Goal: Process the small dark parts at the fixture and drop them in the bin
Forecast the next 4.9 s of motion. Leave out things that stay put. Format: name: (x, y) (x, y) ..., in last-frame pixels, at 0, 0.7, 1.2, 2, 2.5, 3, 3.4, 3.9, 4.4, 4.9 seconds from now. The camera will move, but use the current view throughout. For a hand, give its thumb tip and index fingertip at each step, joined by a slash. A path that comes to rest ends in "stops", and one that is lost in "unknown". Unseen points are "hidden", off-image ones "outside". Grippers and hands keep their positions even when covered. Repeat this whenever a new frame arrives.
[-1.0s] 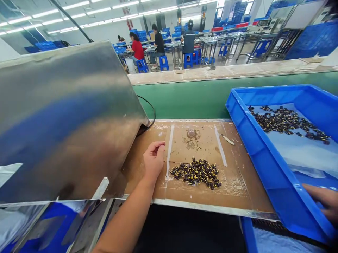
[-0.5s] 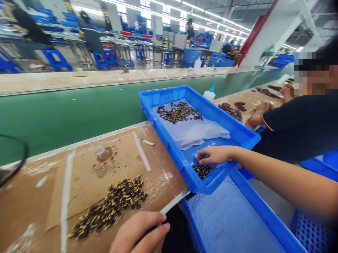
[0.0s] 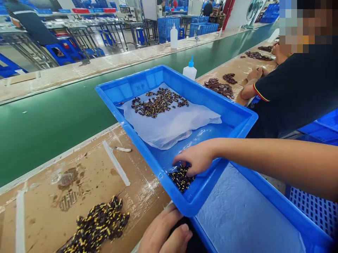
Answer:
handful of dark and yellow parts: (181, 177) (185, 189) hidden hidden hidden hidden (197, 186) (193, 182) (191, 168) (47, 250)
left hand: (178, 229)/(184, 226) (181, 212)/(188, 204) (181, 212)/(188, 206) (183, 212)/(188, 204) (187, 214)/(188, 206) (190, 217)/(186, 208) (195, 215)/(185, 202) (196, 216)/(184, 202) (191, 235)/(181, 217) outside
right hand: (188, 175)/(174, 165) (177, 186)/(177, 188) (178, 192)/(179, 190) (184, 195)/(190, 200) (186, 200)/(199, 202) (184, 205)/(194, 206) (194, 209)/(198, 201) (187, 205)/(196, 192) (170, 167)/(188, 165) outside

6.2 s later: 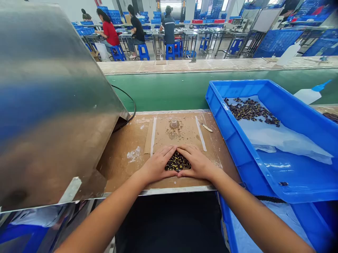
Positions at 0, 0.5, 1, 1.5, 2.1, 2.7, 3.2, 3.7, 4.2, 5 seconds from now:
small bunch of a few dark parts: (284, 183) (284, 183) (284, 183) (284, 183) (271, 176) hidden hidden (277, 155) (203, 155) hidden
left hand: (177, 174)/(178, 147) (168, 168)/(167, 148) (245, 210)/(263, 207) (259, 194)/(276, 192) (263, 193)/(278, 192) (272, 198)/(277, 195) (269, 195)/(276, 194) (195, 177)/(193, 180) (193, 168)/(193, 170) (184, 183)/(185, 181)
right hand: (177, 178)/(175, 149) (215, 179)/(212, 157) (279, 174)/(264, 169) (271, 170)/(257, 166) (266, 187)/(255, 187) unknown

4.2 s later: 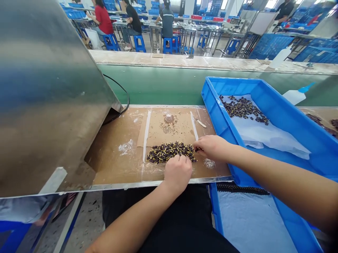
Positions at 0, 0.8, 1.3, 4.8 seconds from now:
left hand: (186, 161)/(186, 163) (176, 175)/(177, 173) (176, 176)/(178, 174) (158, 164)/(155, 151)
right hand: (200, 152)/(197, 151) (190, 159)/(191, 159) (192, 159)/(193, 159) (205, 170)/(202, 156)

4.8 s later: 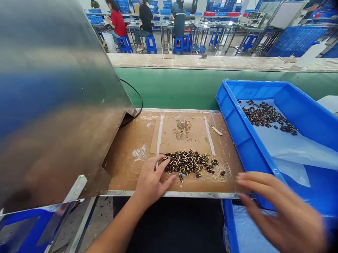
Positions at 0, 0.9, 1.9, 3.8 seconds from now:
pile of dark and yellow parts: (189, 163) (186, 162) (188, 169) (173, 165)
left hand: (172, 174)/(170, 160) (181, 185)/(179, 155) (185, 183)/(188, 155) outside
right hand: (226, 188)/(223, 173) (196, 176)/(199, 151) (186, 183)/(187, 154) unknown

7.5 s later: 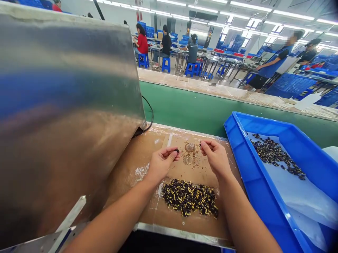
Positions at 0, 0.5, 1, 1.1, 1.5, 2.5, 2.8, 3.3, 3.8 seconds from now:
small plain dark part: (177, 150) (177, 153) (179, 154) (179, 154) (175, 151) (178, 151) (180, 153) (181, 155) (182, 156)
small dark part with yellow stripes: (201, 145) (196, 141) (192, 143) (192, 143) (206, 136) (191, 158) (189, 159) (185, 159) (184, 159)
left hand: (179, 152)/(178, 148) (180, 154)/(179, 151) (180, 154)/(181, 151) (180, 154)/(181, 151) (177, 151)/(179, 147) (180, 154)/(178, 151) (182, 155)/(180, 153) (182, 156)/(180, 157) (183, 158)/(181, 157)
right hand: (200, 142)/(199, 143) (197, 142)/(196, 138) (195, 143)/(192, 141) (195, 143)/(192, 141) (208, 140)/(206, 135) (193, 157)/(193, 159) (193, 160)/(192, 156) (186, 165)/(188, 160) (186, 165)/(187, 159)

